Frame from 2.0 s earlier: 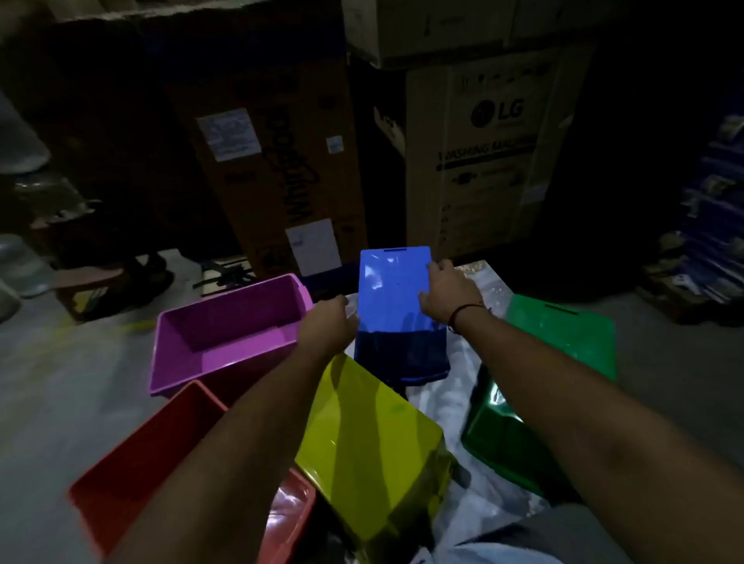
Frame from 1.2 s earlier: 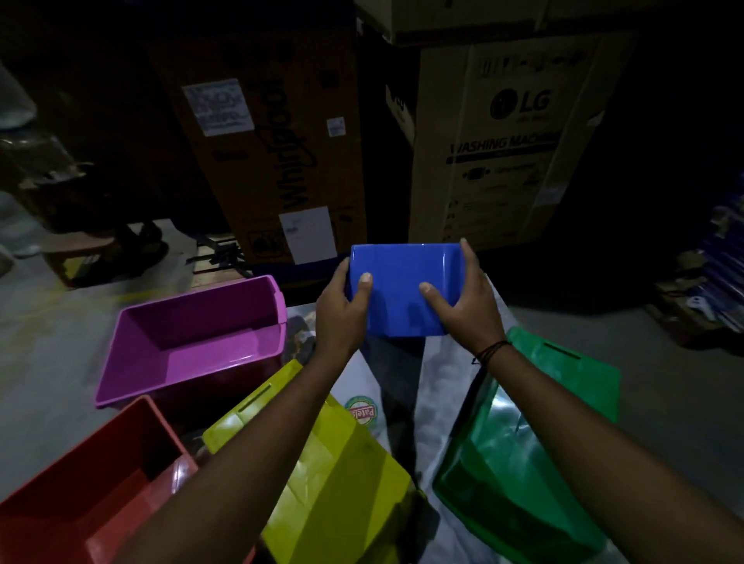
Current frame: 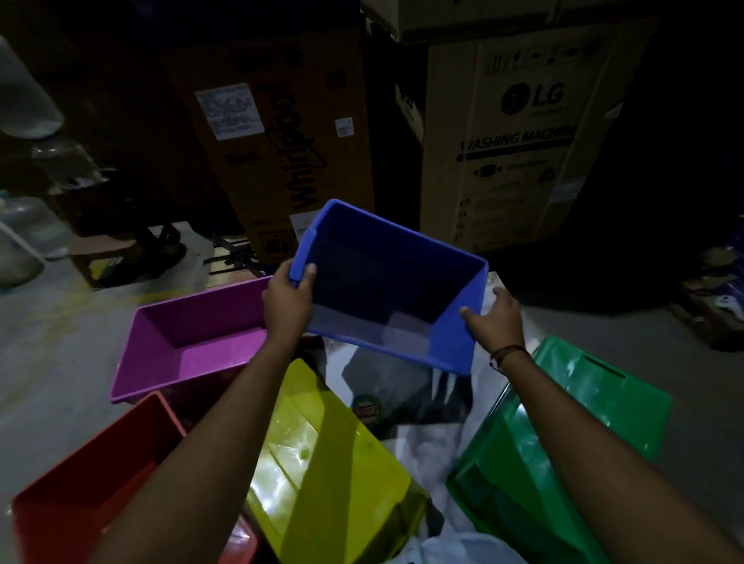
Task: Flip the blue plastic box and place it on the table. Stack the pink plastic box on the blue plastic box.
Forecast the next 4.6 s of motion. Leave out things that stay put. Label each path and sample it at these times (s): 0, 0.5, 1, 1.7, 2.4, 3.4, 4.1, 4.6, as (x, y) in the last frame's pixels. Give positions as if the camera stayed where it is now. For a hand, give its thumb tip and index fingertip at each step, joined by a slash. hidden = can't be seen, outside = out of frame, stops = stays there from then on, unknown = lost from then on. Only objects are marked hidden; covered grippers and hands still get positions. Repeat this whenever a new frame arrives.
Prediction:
blue plastic box: (392, 288) (408, 288) (414, 297) (422, 321) (444, 297) (453, 288) (458, 307) (458, 307)
left hand: (310, 266)/(309, 266) (353, 285)/(304, 273) (367, 342)/(370, 326) (339, 319)/(332, 311) (393, 337)/(383, 319) (377, 312)/(374, 300) (245, 358)/(252, 347) (189, 377)/(158, 366)
right hand: (463, 310)/(493, 293) (475, 324)/(483, 315) (465, 316)/(520, 302) (415, 362)/(434, 366) (481, 321)/(507, 302) (475, 311)/(487, 290) (338, 349)/(343, 333) (266, 366)/(273, 351)

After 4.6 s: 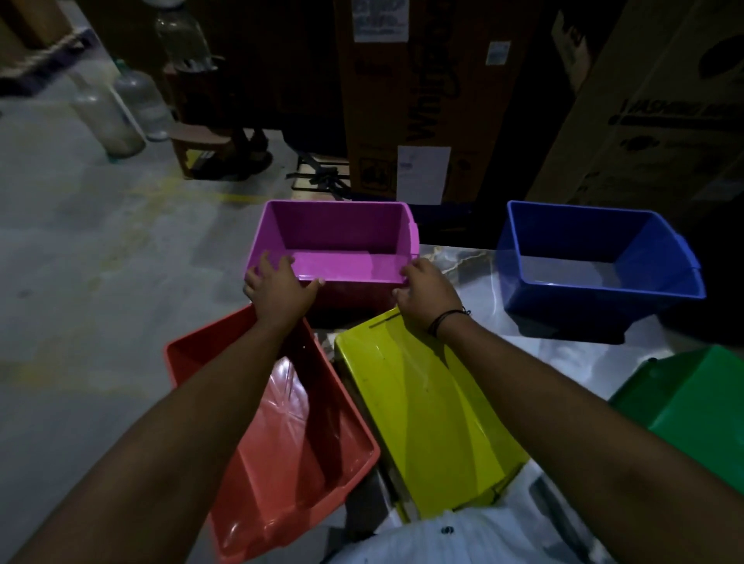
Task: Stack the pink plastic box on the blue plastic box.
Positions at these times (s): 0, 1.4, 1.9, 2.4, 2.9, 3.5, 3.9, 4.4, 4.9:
pink plastic box: (337, 256) (493, 172) (629, 196) (644, 222) (633, 233) (613, 241) (610, 242) (614, 248) (629, 255)
left hand: (320, 283)/(291, 265) (482, 196)/(438, 201) (604, 219)/(575, 215) (607, 235)/(598, 227) (581, 257)/(576, 248) (552, 264)/(544, 266) (547, 270)/(538, 269) (550, 281)/(538, 280) (567, 281)/(555, 278)
right hand: (397, 293)/(403, 281) (550, 208)/(571, 209) (698, 240)/(723, 243) (707, 268)/(734, 271) (702, 271)/(727, 269) (672, 288)/(691, 273) (665, 289)/(688, 282) (680, 300)/(698, 284) (693, 307)/(708, 291)

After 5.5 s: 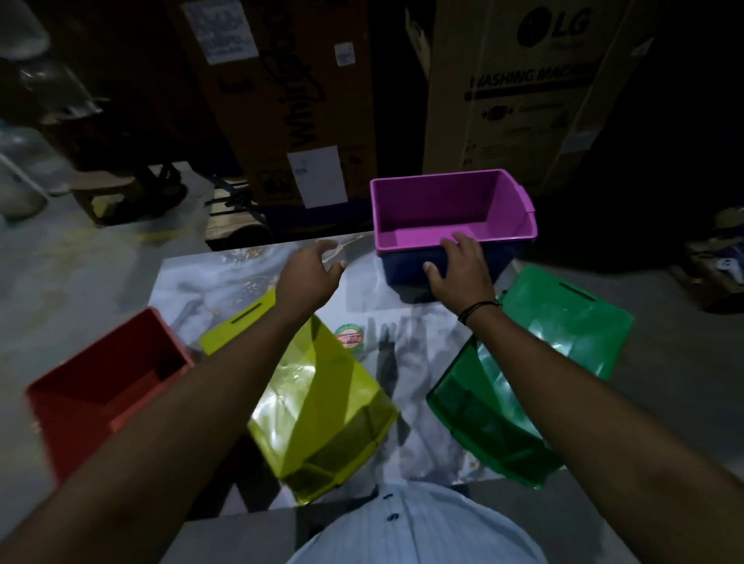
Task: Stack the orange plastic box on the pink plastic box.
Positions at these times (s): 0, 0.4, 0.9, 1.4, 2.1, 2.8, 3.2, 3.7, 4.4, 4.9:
orange plastic box: (107, 390) (107, 390) (107, 390) (143, 417) (129, 382) (120, 330) (200, 264) (315, 228) (460, 161) (460, 191)
left hand: (338, 263)/(329, 246) (228, 314)/(221, 299) (102, 391)/(96, 376) (35, 447)/(42, 440) (26, 426)/(39, 419) (58, 395)/(72, 392) (81, 304)/(96, 293) (183, 163)/(199, 182) (400, 173)/(386, 136) (414, 217)/(391, 192)
right hand: (424, 268)/(440, 249) (286, 315)/(301, 293) (167, 405)/(177, 375) (159, 431)/(165, 397) (128, 407)/(199, 335) (124, 356)/(112, 299) (237, 245)/(262, 211) (385, 180)/(413, 178) (506, 189)/(534, 169) (502, 207)/(524, 188)

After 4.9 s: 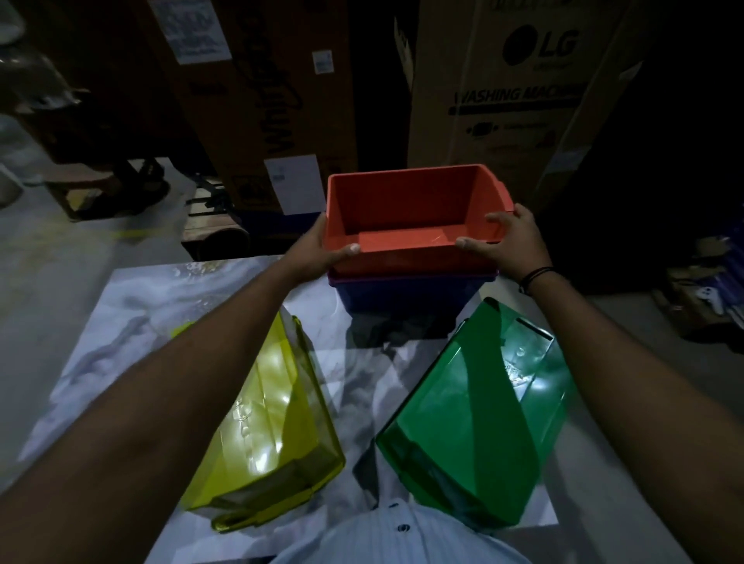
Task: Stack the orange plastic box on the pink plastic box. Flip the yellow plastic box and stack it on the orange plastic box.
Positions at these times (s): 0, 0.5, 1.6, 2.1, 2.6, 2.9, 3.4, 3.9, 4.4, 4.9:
orange plastic box: (416, 221) (413, 234) (406, 237) stops
yellow plastic box: (262, 421) (262, 421) (262, 421) (250, 406) (231, 380) (211, 349) (198, 333) (183, 357) (236, 390) (210, 391)
left hand: (361, 250)/(342, 219) (366, 272)/(342, 238) (255, 294)/(241, 282) (205, 374)/(170, 355) (186, 371)/(168, 330) (159, 365)/(131, 314) (105, 325)/(123, 328) (93, 322)/(116, 309) (128, 386)/(131, 392) (97, 390)/(119, 370)
right hand: (457, 243)/(485, 221) (460, 264)/(484, 246) (367, 309)/(382, 291) (265, 386)/(279, 363) (251, 362)/(262, 357) (263, 310)/(269, 332) (265, 316)/(278, 300) (198, 383)/(209, 348) (137, 461)/(172, 425) (313, 372)/(326, 335)

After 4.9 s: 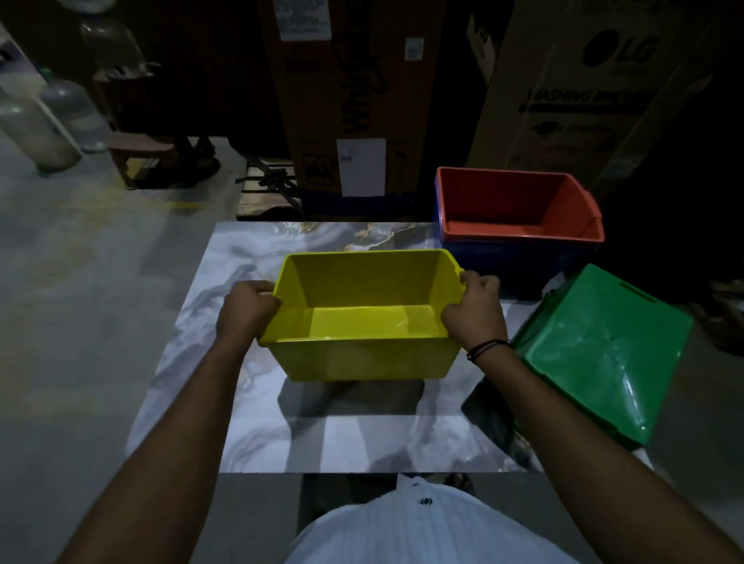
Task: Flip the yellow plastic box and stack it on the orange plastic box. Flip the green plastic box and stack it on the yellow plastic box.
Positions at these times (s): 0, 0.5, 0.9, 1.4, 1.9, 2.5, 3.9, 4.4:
yellow plastic box: (366, 314) (410, 209) (513, 168) (551, 167) (525, 197) (525, 199) (518, 202) (518, 202)
green plastic box: (604, 355) (604, 355) (604, 355) (604, 355) (604, 355) (604, 355) (552, 363) (463, 334)
left hand: (275, 301)/(279, 292) (311, 189)/(310, 174) (458, 164)/(432, 125) (521, 182)/(467, 149) (494, 220)/(455, 183) (498, 224)/(447, 190) (496, 316)/(474, 339) (387, 326)/(397, 333)
right hand: (456, 306)/(464, 277) (503, 222)/(512, 201) (594, 173)/(596, 172) (613, 169)/(619, 168) (567, 220)/(595, 198) (569, 220)/(600, 201) (591, 292)/(620, 311) (531, 311)/(535, 345)

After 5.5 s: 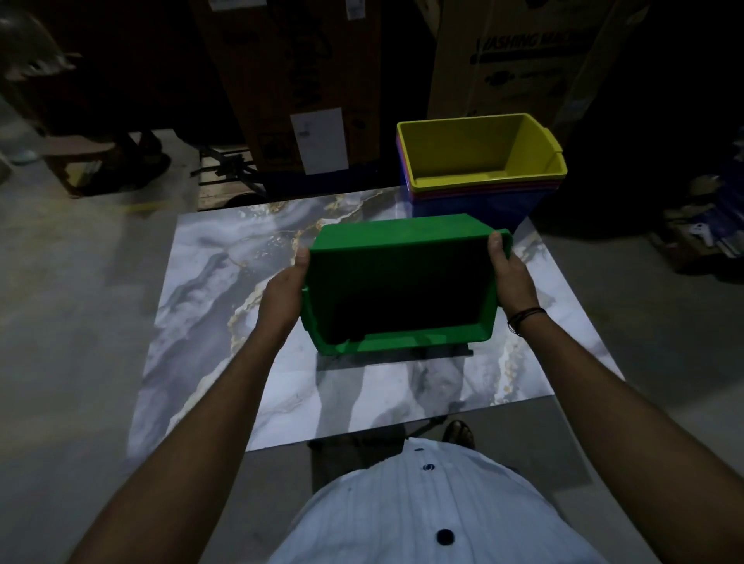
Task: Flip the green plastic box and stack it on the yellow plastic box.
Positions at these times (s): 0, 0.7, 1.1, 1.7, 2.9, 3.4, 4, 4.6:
green plastic box: (405, 285) (355, 286) (344, 265) (348, 282) (387, 246) (464, 204) (521, 90) (506, 122)
left hand: (302, 245)/(323, 269) (401, 316)/(380, 292) (354, 341)/(371, 328) (269, 323)/(273, 292) (292, 276)/(296, 277) (374, 173)/(369, 175) (480, 111)/(437, 70) (486, 148)/(437, 124)
right hand: (492, 236)/(477, 261) (423, 301)/(427, 312) (421, 283)/(427, 257) (361, 329)/(367, 319) (466, 226)/(472, 207) (558, 186)/(564, 180) (566, 142)/(618, 92) (545, 147)/(581, 114)

